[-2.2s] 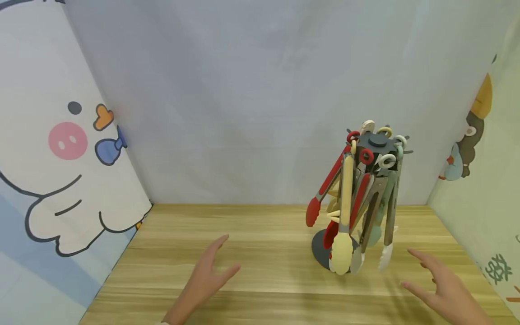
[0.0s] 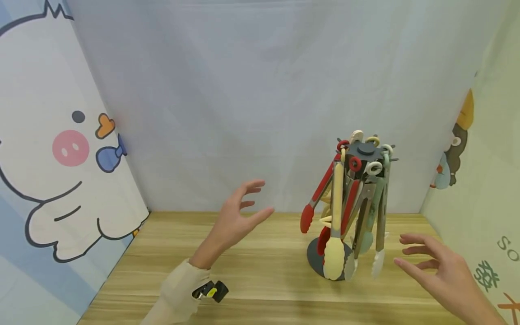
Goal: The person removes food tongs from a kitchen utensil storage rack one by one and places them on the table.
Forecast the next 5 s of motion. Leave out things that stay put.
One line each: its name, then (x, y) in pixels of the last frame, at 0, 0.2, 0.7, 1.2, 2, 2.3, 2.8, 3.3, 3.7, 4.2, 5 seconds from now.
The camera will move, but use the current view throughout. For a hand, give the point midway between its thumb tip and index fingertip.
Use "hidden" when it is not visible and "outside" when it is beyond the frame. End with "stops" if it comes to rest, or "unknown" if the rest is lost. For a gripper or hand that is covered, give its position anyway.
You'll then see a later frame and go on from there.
mint green tongs: (373, 208) (373, 208) (373, 208) (373, 208) (373, 208) (373, 208) (373, 208) (373, 208) (367, 201) (365, 200) (364, 206)
left hand: (266, 193) (270, 187) (286, 176) (306, 163) (355, 152) (358, 158) (367, 163) (364, 166) (356, 160) (353, 158) (351, 152)
right hand: (384, 242) (383, 240) (378, 234) (374, 228) (370, 219) (368, 215) (364, 212) (361, 209) (356, 206) (353, 203) (354, 209)

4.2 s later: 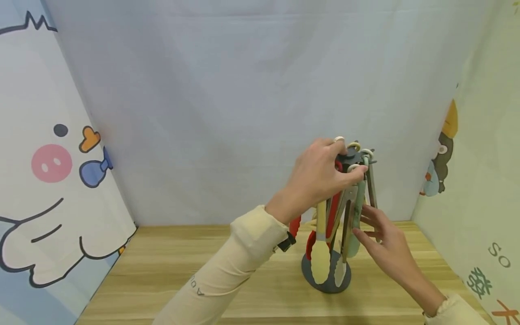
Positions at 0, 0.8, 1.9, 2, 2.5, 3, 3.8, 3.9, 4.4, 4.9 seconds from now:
mint green tongs: (358, 209) (358, 215) (361, 220) (362, 220) (366, 218) (375, 216) (382, 221) (382, 222) (386, 230) (388, 240)
left hand: (345, 168) (343, 162) (342, 159) (342, 159) (342, 160) (342, 159) (340, 161) stops
right hand: (347, 213) (348, 219) (354, 221) (355, 221) (360, 219) (367, 213) (373, 217) (373, 218) (375, 223) (374, 229)

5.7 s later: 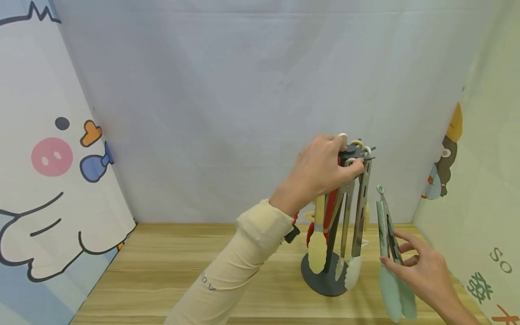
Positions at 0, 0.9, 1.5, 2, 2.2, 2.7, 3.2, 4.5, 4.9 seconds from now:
mint green tongs: (390, 254) (387, 262) (385, 266) (381, 277) (380, 280) (373, 281) (370, 284) (364, 285) (363, 285)
right hand: (376, 240) (373, 248) (371, 254) (365, 259) (364, 262) (359, 265) (355, 268) (353, 275) (353, 278)

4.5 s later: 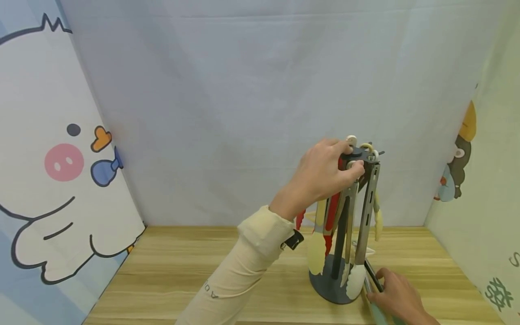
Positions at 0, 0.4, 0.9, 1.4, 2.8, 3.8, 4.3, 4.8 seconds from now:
right hand: (363, 279) (363, 283) (363, 285) (363, 284) (362, 259) (355, 226) (350, 220) (353, 217)

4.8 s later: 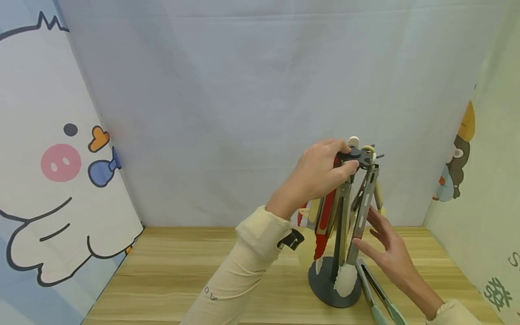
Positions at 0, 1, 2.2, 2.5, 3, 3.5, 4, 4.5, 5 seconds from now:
long steel tongs with white tips: (359, 226) (356, 225) (360, 232) (361, 234) (361, 235) (363, 236) (366, 235) (367, 234) (370, 235)
right hand: (353, 218) (351, 213) (351, 219) (351, 222) (351, 226) (353, 229) (354, 230) stops

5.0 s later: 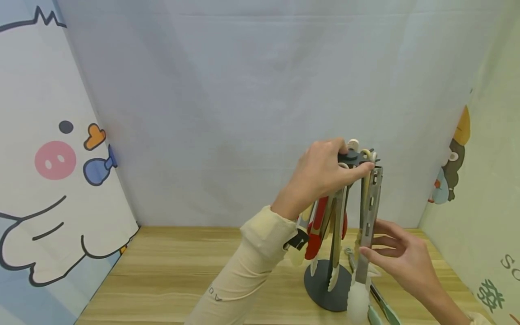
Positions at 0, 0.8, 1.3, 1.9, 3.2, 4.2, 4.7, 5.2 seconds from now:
long steel tongs with white tips: (367, 236) (379, 235) (387, 237) (394, 240) (405, 247) (407, 255) (407, 261) (407, 268)
right hand: (355, 229) (368, 229) (374, 231) (381, 232) (389, 233) (390, 242) (391, 248) (391, 254)

